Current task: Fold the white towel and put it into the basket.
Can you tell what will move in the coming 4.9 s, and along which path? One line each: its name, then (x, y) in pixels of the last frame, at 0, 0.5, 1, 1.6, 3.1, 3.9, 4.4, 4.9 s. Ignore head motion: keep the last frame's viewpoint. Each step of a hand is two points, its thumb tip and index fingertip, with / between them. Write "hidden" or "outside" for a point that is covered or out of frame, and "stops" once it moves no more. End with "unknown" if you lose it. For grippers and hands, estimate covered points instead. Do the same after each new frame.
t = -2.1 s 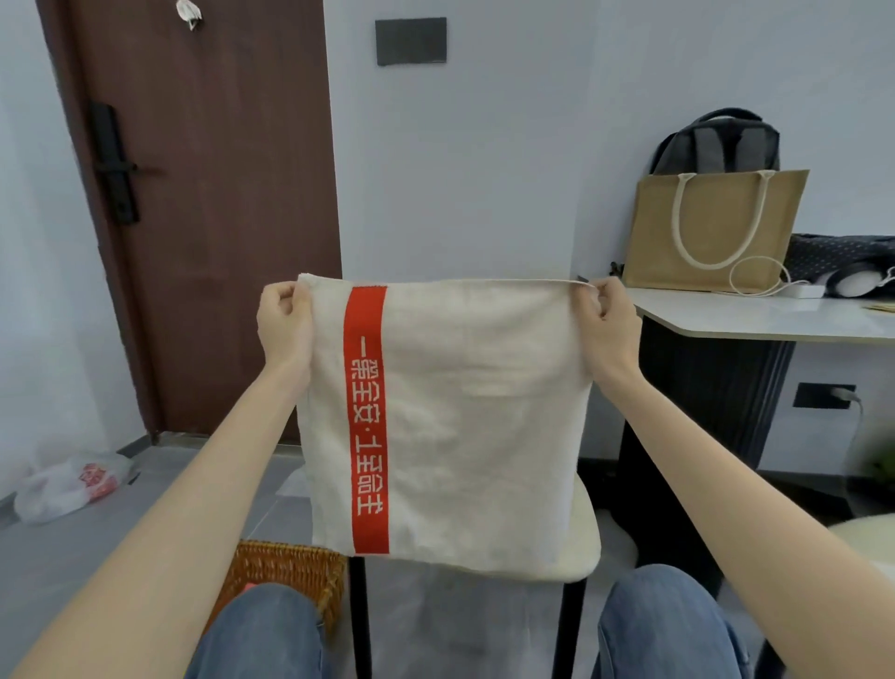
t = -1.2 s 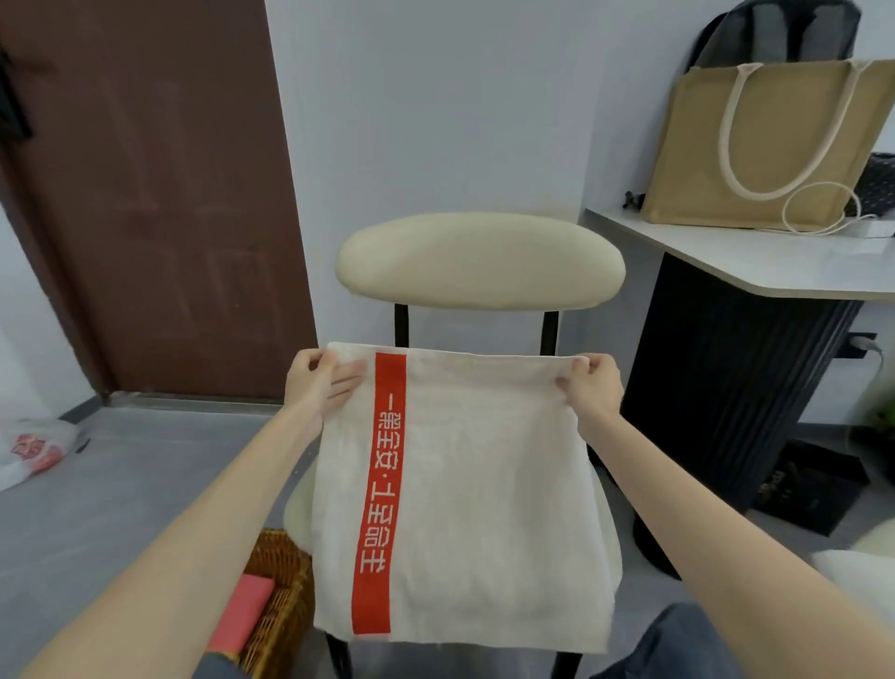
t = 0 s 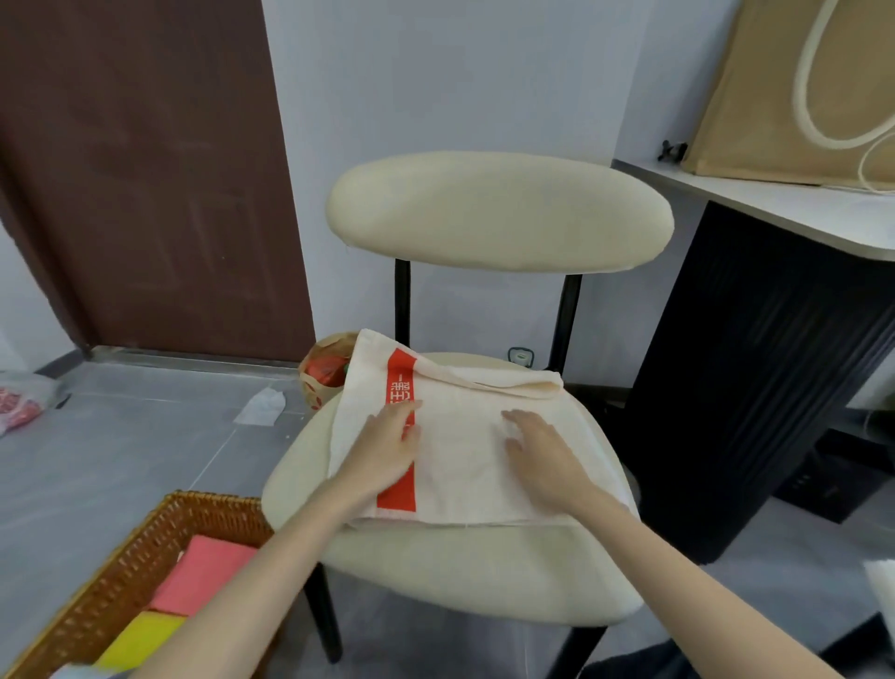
left hand: (419, 417)/(423, 393) (387, 460)/(377, 427) (362, 479)/(344, 498) (360, 440)/(354, 439) (372, 443)/(372, 427) (451, 389)/(443, 370) (412, 366)/(403, 348) (419, 416)/(408, 392)
right hand: (511, 437)/(506, 407) (555, 468)/(554, 439) (465, 519)/(459, 471) (460, 527)/(453, 472) (545, 484)/(530, 444) (485, 397)/(492, 369) (499, 383)/(498, 366) (478, 426)/(474, 402)

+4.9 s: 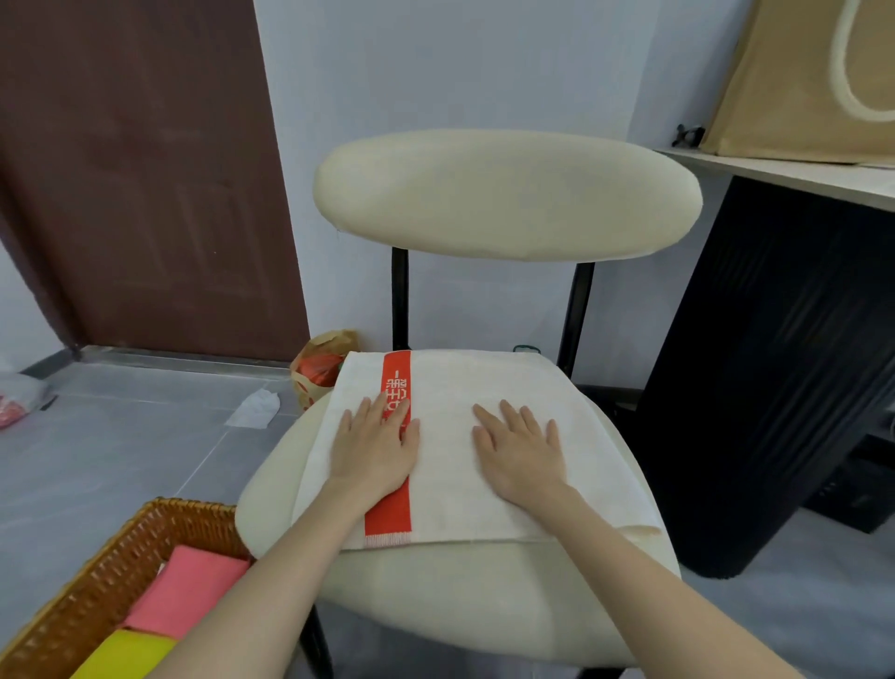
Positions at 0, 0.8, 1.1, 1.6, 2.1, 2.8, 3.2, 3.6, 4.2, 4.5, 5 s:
white towel with red stripe: (459, 441) (470, 442) (473, 444) (474, 452) (470, 449) (385, 443) (375, 445) (397, 453) (449, 452) (455, 441) (449, 455)
left hand: (415, 417)/(404, 391) (469, 470)/(444, 426) (422, 476)/(402, 429) (427, 546)/(422, 478) (390, 501)/(398, 464) (302, 450)/(319, 460) (322, 461)/(313, 475) (352, 488)/(326, 445) (392, 425)/(367, 415) (381, 418)/(362, 395) (378, 390)/(386, 360)
right hand: (481, 428)/(478, 401) (509, 468)/(508, 431) (562, 480)/(566, 440) (555, 514)/(554, 469) (591, 489)/(620, 457) (318, 513)/(297, 482) (417, 545)/(399, 509) (516, 505)/(469, 477) (532, 485)/(496, 460) (445, 531)/(437, 475) (500, 446)/(502, 431)

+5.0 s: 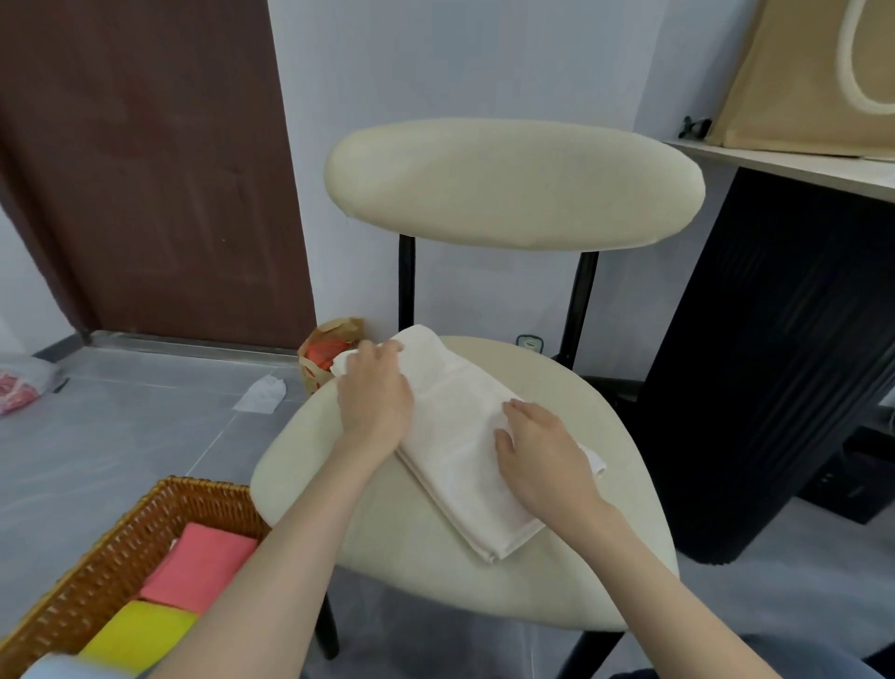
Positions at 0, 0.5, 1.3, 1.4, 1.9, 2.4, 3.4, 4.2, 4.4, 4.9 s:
white towel with red stripe: (454, 434) (459, 443) (454, 440) (459, 438) (451, 434) (447, 444) (448, 428) (492, 488) (475, 501) (475, 485)
left hand: (387, 372)/(394, 343) (481, 384)/(487, 366) (416, 345)/(409, 330) (442, 350)/(436, 332) (371, 384)/(356, 365) (404, 409)/(354, 416) (385, 415)/(371, 384) (418, 370)/(430, 371) (423, 427)/(423, 408) (430, 403)/(430, 390)
right hand: (504, 425)/(506, 412) (505, 440)/(528, 405) (500, 444)/(522, 406) (501, 445)/(523, 408) (501, 445)/(522, 408) (517, 440)/(526, 438) (512, 409)/(513, 375) (548, 358)/(523, 368) (521, 409)/(513, 393) (543, 398)/(533, 415)

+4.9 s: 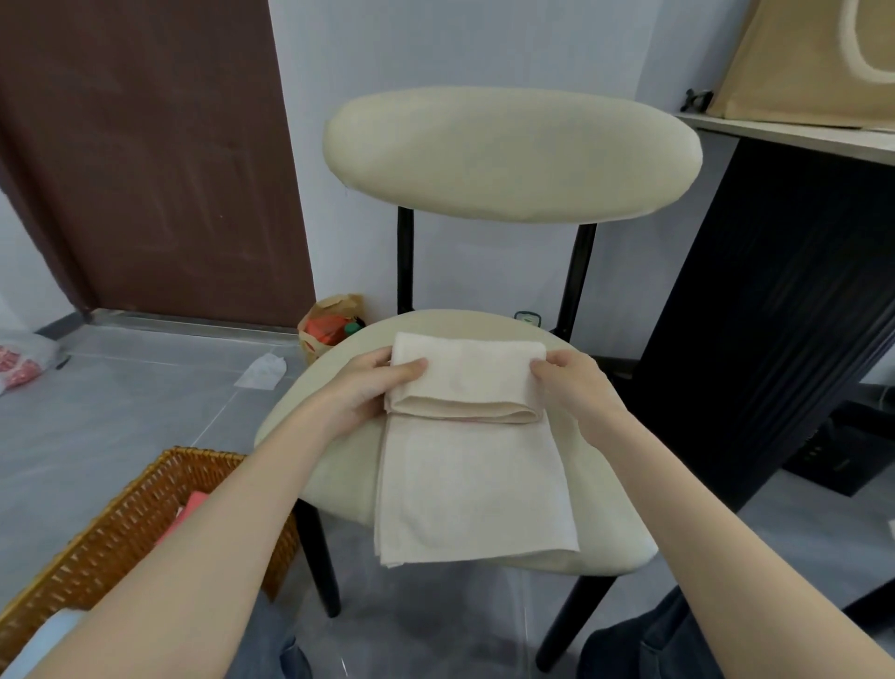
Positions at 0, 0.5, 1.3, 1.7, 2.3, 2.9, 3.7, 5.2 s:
white towel with red stripe: (471, 445) (471, 443) (472, 452) (471, 453) (466, 463) (471, 456) (465, 444) (464, 430)
left hand: (428, 367)/(427, 355) (427, 362)/(419, 348) (414, 379)/(410, 384) (412, 384)/(381, 345) (444, 386)/(435, 353) (409, 391)/(378, 383) (408, 432)/(400, 399) (447, 394)/(441, 358)
right hand: (538, 362)/(528, 378) (522, 374)/(521, 375) (524, 381)/(537, 392) (536, 393)/(528, 353) (475, 394)/(478, 360) (518, 400)/(523, 392) (526, 429)/(515, 391) (476, 401)/(464, 368)

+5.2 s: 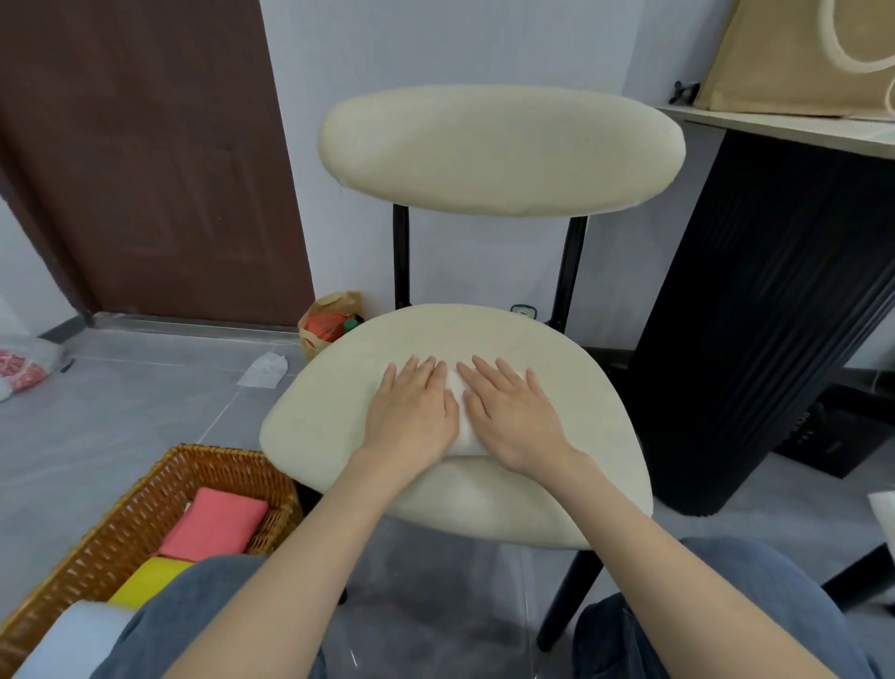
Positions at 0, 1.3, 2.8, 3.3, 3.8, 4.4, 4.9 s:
white towel with red stripe: (460, 417) (457, 411) (116, 393) (23, 527) (76, 607) (88, 656) (68, 663)
left hand: (444, 383)/(437, 349) (402, 392)/(377, 405) outside/(35, 387) outside (19, 561)/(23, 582) (39, 626)/(39, 608) (10, 669)/(61, 609)
right hand: (471, 389)/(460, 358) (500, 389)/(523, 410) (177, 348)/(200, 355) (91, 505)/(108, 492) (128, 609)/(137, 598) outside/(141, 661) (80, 678)/(93, 626)

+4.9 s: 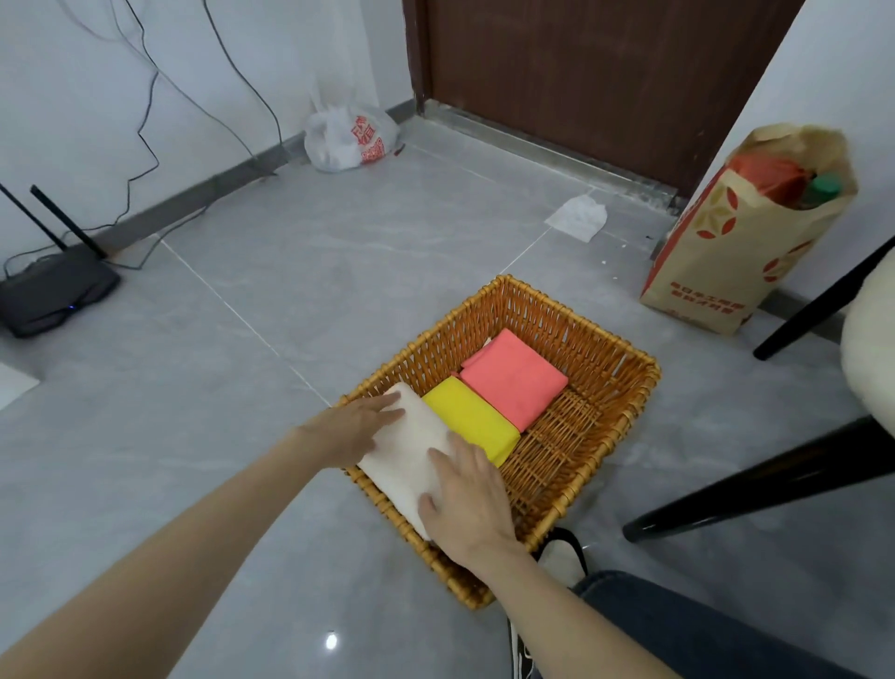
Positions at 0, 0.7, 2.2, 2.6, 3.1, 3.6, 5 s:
white towel with red stripe: (410, 456) (413, 462) hidden hidden hidden hidden (531, 611)

